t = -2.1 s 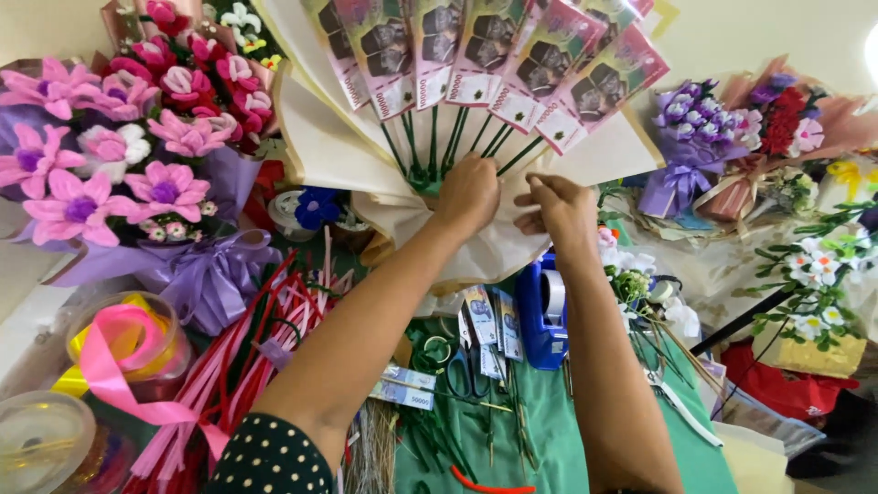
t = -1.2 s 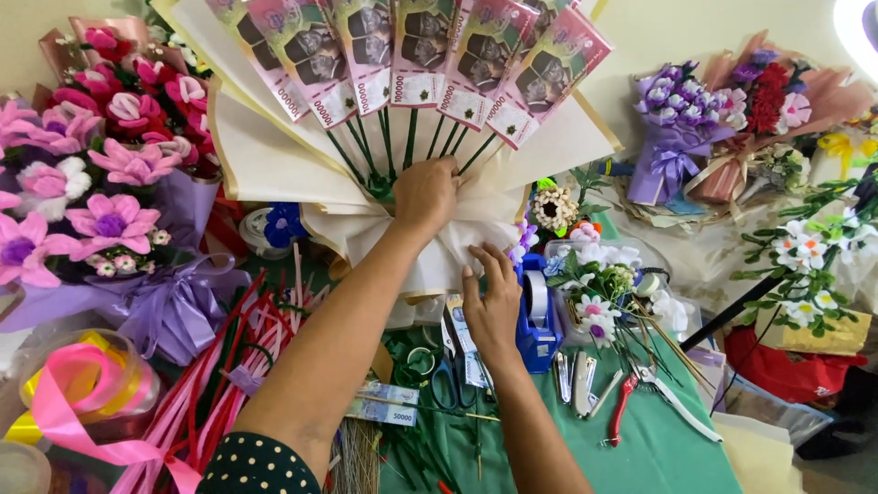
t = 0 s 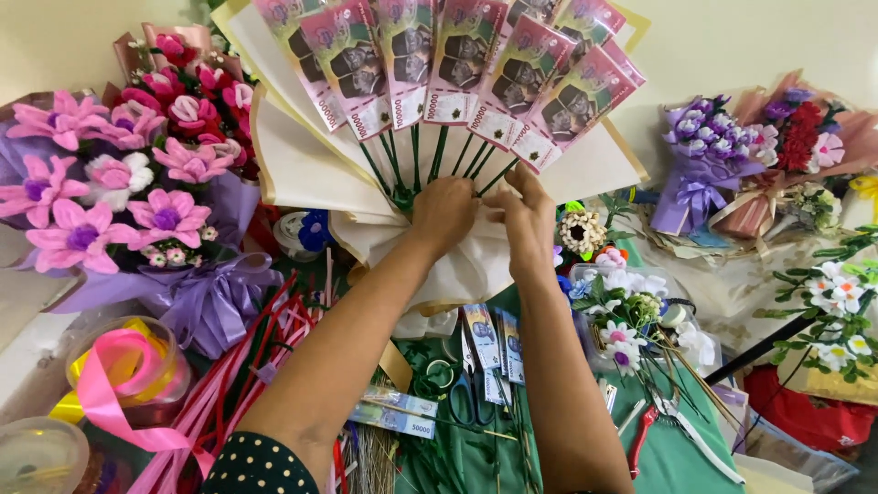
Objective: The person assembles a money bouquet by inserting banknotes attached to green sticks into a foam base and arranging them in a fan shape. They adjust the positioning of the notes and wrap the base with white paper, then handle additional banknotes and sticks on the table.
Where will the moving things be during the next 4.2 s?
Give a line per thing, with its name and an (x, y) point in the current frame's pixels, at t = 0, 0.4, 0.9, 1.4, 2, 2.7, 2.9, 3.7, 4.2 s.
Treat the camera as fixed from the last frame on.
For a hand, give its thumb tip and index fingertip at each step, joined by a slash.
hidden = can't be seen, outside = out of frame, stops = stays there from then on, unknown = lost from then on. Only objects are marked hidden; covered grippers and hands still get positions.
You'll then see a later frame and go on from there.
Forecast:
pink banknote on green stick: (575, 108) (575, 103) (570, 106) (564, 114) (562, 117) (564, 115) (547, 135) stops
left hand: (475, 198)/(468, 207) (482, 190)/(480, 190) (480, 192)/(478, 197) (473, 193)/(476, 199) (473, 198)/(471, 199) (400, 164)/(395, 166) (386, 159)/(382, 159) (383, 143)/(379, 145) (385, 147)/(383, 152)
right hand: (501, 191)/(518, 167) (506, 165)/(504, 162) (505, 166)/(495, 177) (502, 171)/(490, 181) (491, 178)/(489, 184) (498, 187)/(506, 182) (430, 181)/(426, 172) (391, 189)/(402, 181) (396, 192)/(401, 179)

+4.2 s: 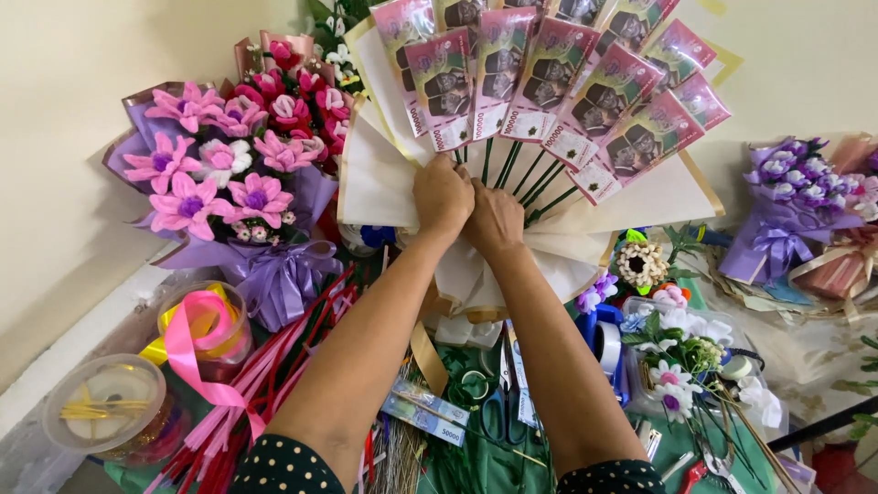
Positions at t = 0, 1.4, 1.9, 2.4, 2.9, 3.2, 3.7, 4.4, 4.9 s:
blue banknote on green stick: (425, 420) (425, 420) (425, 420) (439, 414) (411, 395) (408, 390) (411, 401) (415, 367) (408, 369)
blue banknote on green stick: (530, 360) (530, 360) (530, 360) (530, 360) (534, 360) (538, 363) (552, 419) (481, 349) (462, 343)
left hand: (462, 165)/(458, 169) (468, 223)/(470, 225) outside/(470, 492) (495, 472)/(500, 470) (462, 451)/(472, 450) (459, 443)/(469, 439) (466, 458)/(473, 455) (462, 433)/(469, 437) (457, 438)/(462, 439)
right hand: (465, 209)/(472, 196) (585, 378)/(577, 356) (514, 460)/(509, 441) (496, 479)/(490, 475) (550, 429)/(558, 433) (538, 449)/(545, 452) outside (490, 448)/(490, 451) (476, 441)/(478, 440)

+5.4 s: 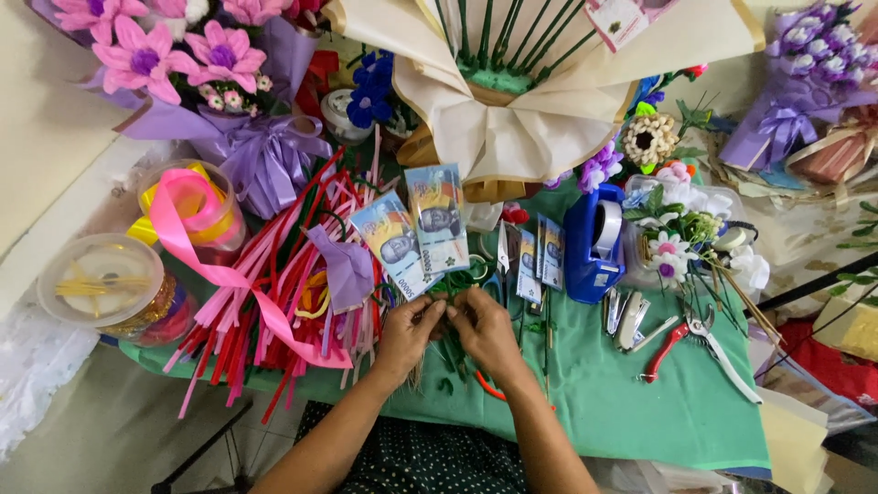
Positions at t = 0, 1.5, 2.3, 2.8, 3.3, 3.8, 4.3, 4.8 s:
blue banknote on green stick: (395, 244) (369, 262) (379, 270) (376, 273) (364, 274) (361, 277) (362, 279) (353, 275)
blue banknote on green stick: (438, 220) (410, 231) (416, 236) (401, 228) (396, 241) (400, 242) (382, 249) (371, 245)
blue banknote on green stick: (527, 266) (528, 264) (475, 271) (433, 247) (435, 244) (433, 237) (414, 246) (404, 241)
blue banknote on green stick: (551, 252) (551, 252) (551, 252) (551, 252) (551, 252) (551, 252) (551, 252) (528, 264)
left hand: (443, 303)/(451, 305) (437, 308)/(442, 302) (448, 313)/(451, 309) (447, 317)/(446, 305) (446, 310)/(443, 302) (444, 308)/(436, 303) (442, 303)/(433, 298) (442, 293)/(431, 293)
right hand: (449, 309)/(454, 306) (547, 303)/(559, 308) (504, 358)/(503, 357) (460, 325)/(463, 324) (463, 319)/(462, 321) (457, 312)/(456, 310) (444, 316)/(443, 312) (520, 308)/(535, 319)

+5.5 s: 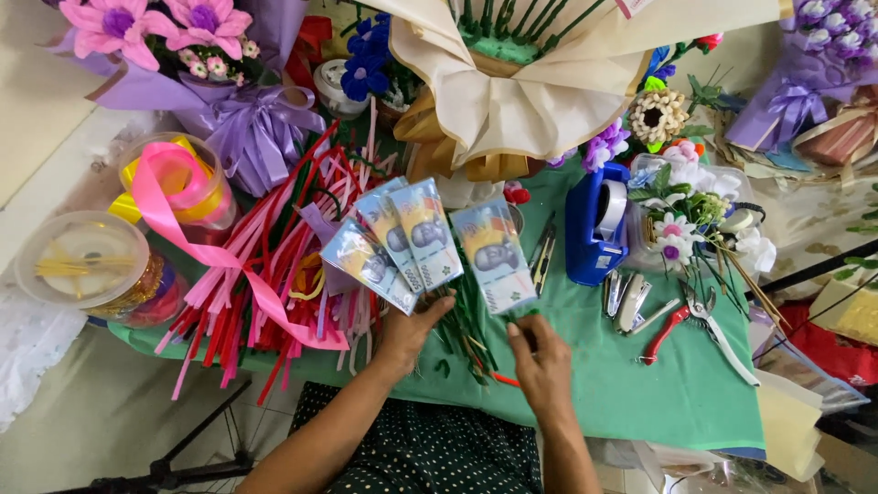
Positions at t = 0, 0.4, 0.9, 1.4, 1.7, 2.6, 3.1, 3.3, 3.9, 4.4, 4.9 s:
blue banknote on green stick: (370, 265) (375, 264) (367, 242) (380, 248) (388, 249) (388, 247) (383, 247) (380, 248) (381, 253) (390, 263) (363, 222)
blue banknote on green stick: (392, 233) (407, 232) (396, 210) (401, 230) (404, 234) (402, 236) (405, 234) (403, 235) (417, 216) (417, 208) (420, 203)
blue banknote on green stick: (427, 235) (434, 236) (422, 210) (417, 230) (418, 233) (420, 234) (429, 238) (428, 241) (458, 226) (465, 237) (465, 224)
blue banknote on green stick: (495, 257) (461, 231) (456, 215) (432, 227) (431, 230) (450, 224) (458, 227) (459, 230) (472, 230) (474, 237) (473, 227)
left hand: (452, 301)/(438, 273) (460, 305)/(436, 268) (459, 290)/(437, 253) (453, 282)/(434, 272) (450, 286)/(445, 285) (444, 295)/(435, 287) (446, 294)/(436, 284) (445, 292)/(433, 283) (444, 290)/(438, 280) (445, 310)/(434, 331) (426, 275)/(431, 277)
right hand: (510, 328)/(514, 336) (470, 300)/(470, 309) (461, 299)/(460, 298) (455, 296)/(456, 295) (456, 292)/(458, 289) (464, 285)/(466, 280) (456, 302)/(465, 303) (453, 302)/(454, 301) (456, 295)/(459, 296) (465, 295)/(466, 294) (464, 286)/(463, 283)

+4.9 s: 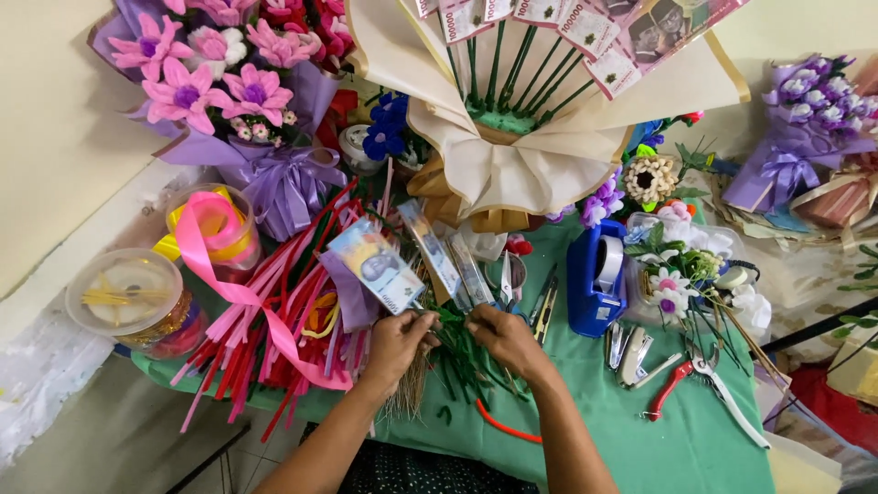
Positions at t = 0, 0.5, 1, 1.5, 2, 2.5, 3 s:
blue banknote on green stick: (375, 265) (372, 255) (409, 237) (612, 159) (627, 169) (444, 274) (459, 267)
blue banknote on green stick: (428, 248) (392, 296) stops
left hand: (431, 316)/(436, 319) (431, 316)/(440, 311) (443, 323)/(450, 307) (445, 345)/(456, 338) (440, 362)/(450, 356) (437, 374)/(441, 362) (440, 374)/(444, 358)
right hand: (467, 328)/(466, 325) (470, 329)/(468, 325) (471, 350)/(478, 355) (567, 308)/(568, 310) (560, 317)/(561, 320) (509, 366)/(508, 364) (471, 349)/(472, 355)

